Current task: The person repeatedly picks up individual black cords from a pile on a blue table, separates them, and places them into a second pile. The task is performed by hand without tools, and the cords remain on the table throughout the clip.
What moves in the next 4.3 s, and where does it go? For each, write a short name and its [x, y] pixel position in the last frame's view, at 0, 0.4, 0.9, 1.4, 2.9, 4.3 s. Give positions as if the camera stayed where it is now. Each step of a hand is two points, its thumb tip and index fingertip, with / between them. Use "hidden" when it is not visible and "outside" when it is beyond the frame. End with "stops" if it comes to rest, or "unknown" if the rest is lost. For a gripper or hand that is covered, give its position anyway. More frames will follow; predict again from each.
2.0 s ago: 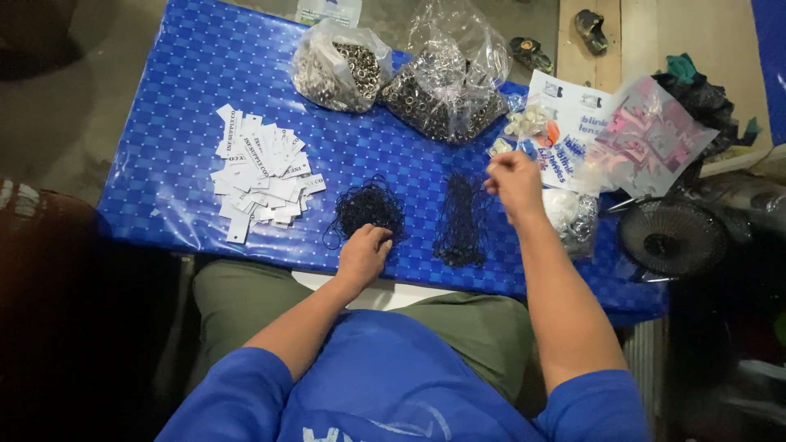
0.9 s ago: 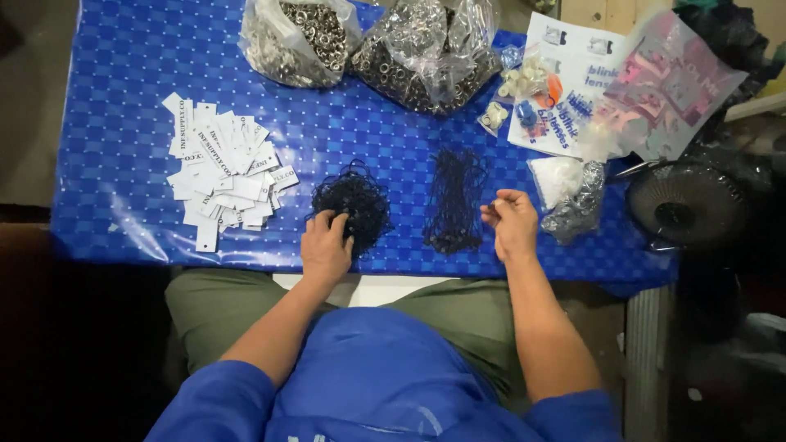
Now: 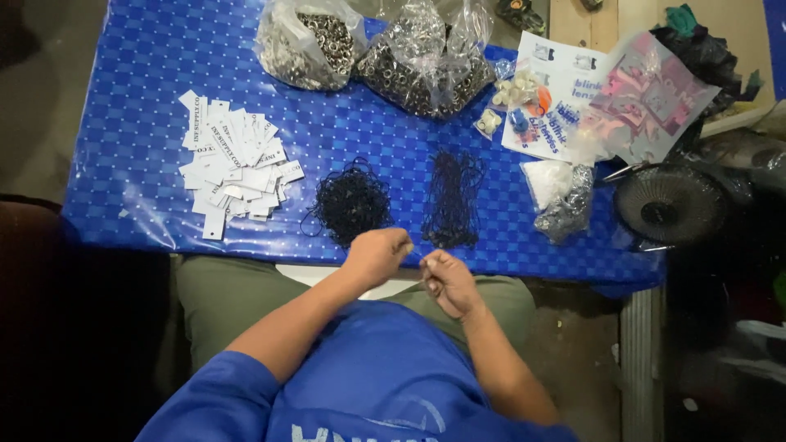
thin black cord: [416, 255] [455, 239] [485, 210] [467, 215] hidden hidden
left hand: [407, 252]/[405, 250] [399, 269]/[400, 262] [383, 245]/[382, 231] [355, 227]/[345, 205] [366, 204]/[365, 200] [378, 246]/[383, 231]
right hand: [429, 263]/[426, 263] [472, 236]/[465, 229] [498, 191]/[497, 191] [477, 240]/[483, 238] [420, 253]/[420, 250] [382, 252]/[382, 248]

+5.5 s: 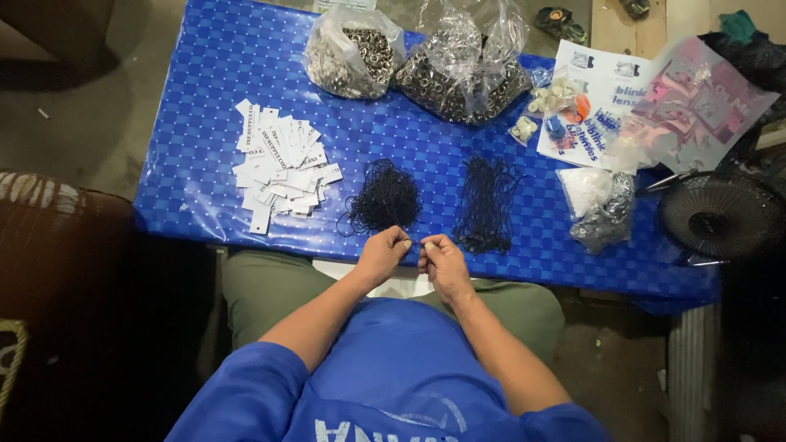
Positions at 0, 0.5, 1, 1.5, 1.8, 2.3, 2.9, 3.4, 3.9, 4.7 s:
thin black cord: [414, 242] [415, 243] [413, 240] [412, 247] [415, 240] [451, 230] [516, 198] [494, 215] hidden hidden
left hand: [406, 243]/[408, 244] [408, 246]/[409, 246] [408, 243]/[410, 244] [410, 243]/[412, 245] [388, 231]/[387, 224] [420, 248]/[420, 245] [401, 242]/[402, 228] [358, 221]/[348, 205] [382, 240]/[381, 232] [379, 241]/[377, 225]
right hand: [425, 246]/[423, 241] [427, 247]/[428, 240] [421, 249]/[423, 241] [417, 250]/[418, 248] [435, 243]/[436, 239] [461, 226]/[460, 216] [524, 174]/[528, 167] [502, 239]/[503, 235] [433, 249]/[431, 241] [408, 247]/[415, 245]

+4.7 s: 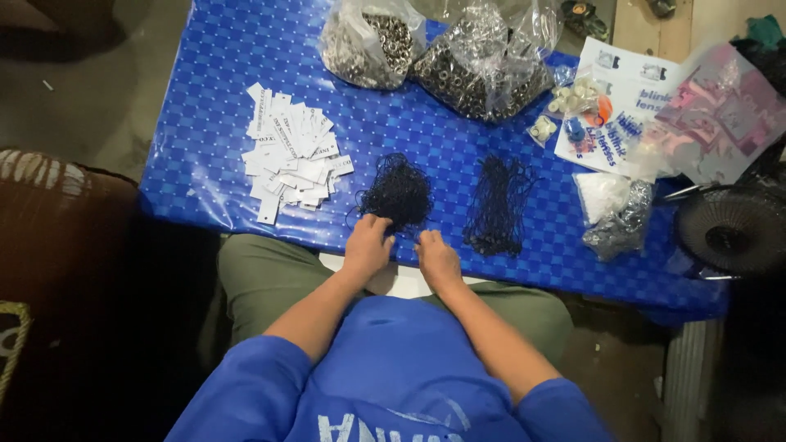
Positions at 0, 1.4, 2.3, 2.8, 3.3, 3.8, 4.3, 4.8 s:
thin black cord: [414, 238] [471, 222] [531, 202] [513, 218] [502, 217] hidden hidden hidden
thin black cord: hidden hidden hidden hidden hidden [405, 234] [426, 237] [479, 211]
left hand: [389, 238]/[387, 222] [407, 218]/[407, 217] [443, 251]/[443, 244] [398, 220]/[394, 204] [369, 219]/[364, 209] [395, 250]/[391, 241] [419, 233]/[426, 211] [411, 231]/[412, 228]
right hand: [417, 246]/[424, 244] [483, 210]/[483, 204] [543, 175]/[545, 169] [522, 230]/[518, 229] [500, 243]/[502, 241] [411, 241]/[416, 241] [431, 236]/[433, 230] [486, 195]/[479, 190]

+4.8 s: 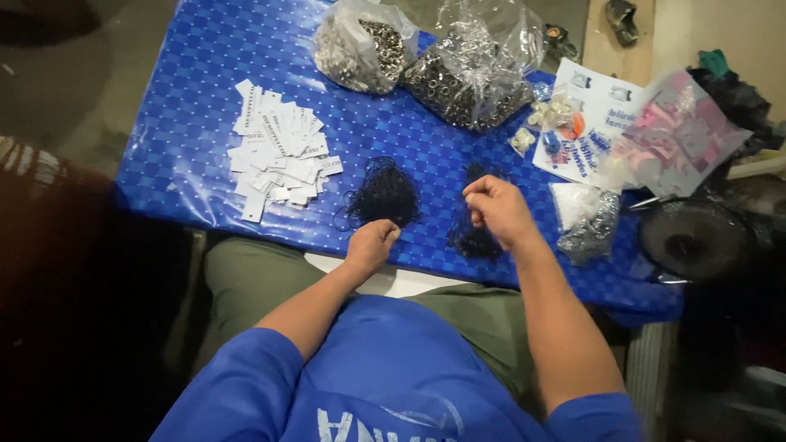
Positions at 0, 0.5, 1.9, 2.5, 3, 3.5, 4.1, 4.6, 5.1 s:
thin black cord: [464, 214] [516, 196] hidden hidden hidden hidden hidden hidden hidden
thin black cord: hidden hidden [397, 233] [407, 227] [437, 218] [497, 212] [493, 216] [461, 217] hidden
left hand: [396, 233]/[397, 230] [392, 230]/[391, 217] [390, 232]/[386, 235] [388, 231]/[386, 235] [430, 231]/[429, 208] [415, 246]/[415, 234] [371, 223]/[364, 203] [379, 223]/[381, 195] [377, 239]/[380, 219]
right hand: [471, 199]/[465, 193] [526, 174]/[524, 168] [403, 247]/[403, 235] [424, 223]/[420, 224] [446, 211]/[442, 208] [506, 189]/[503, 189] [503, 227]/[501, 228] [457, 238]/[457, 234] [393, 232]/[394, 230]

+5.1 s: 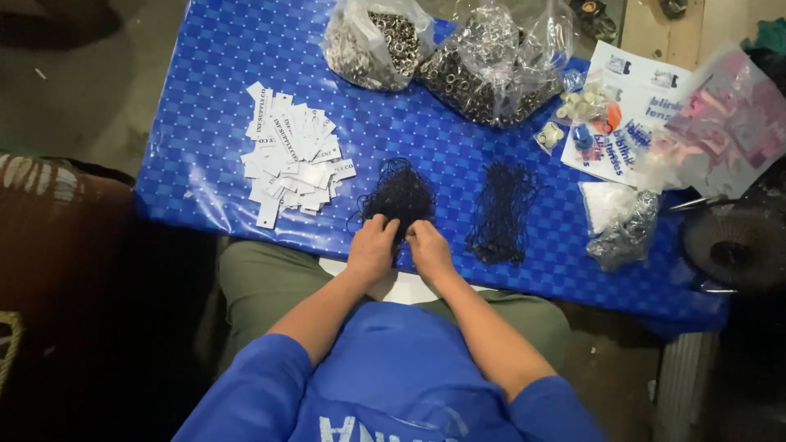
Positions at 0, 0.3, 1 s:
tangled bunch of black cords: [400, 199] [400, 199] [419, 203]
thin black cord: [407, 236] [420, 241] [449, 230]
left hand: [393, 245]/[395, 225] [394, 236]/[393, 234] [421, 209]/[419, 198]
right hand: [410, 238]/[411, 236] [435, 235]/[435, 234] [464, 228]/[460, 227]

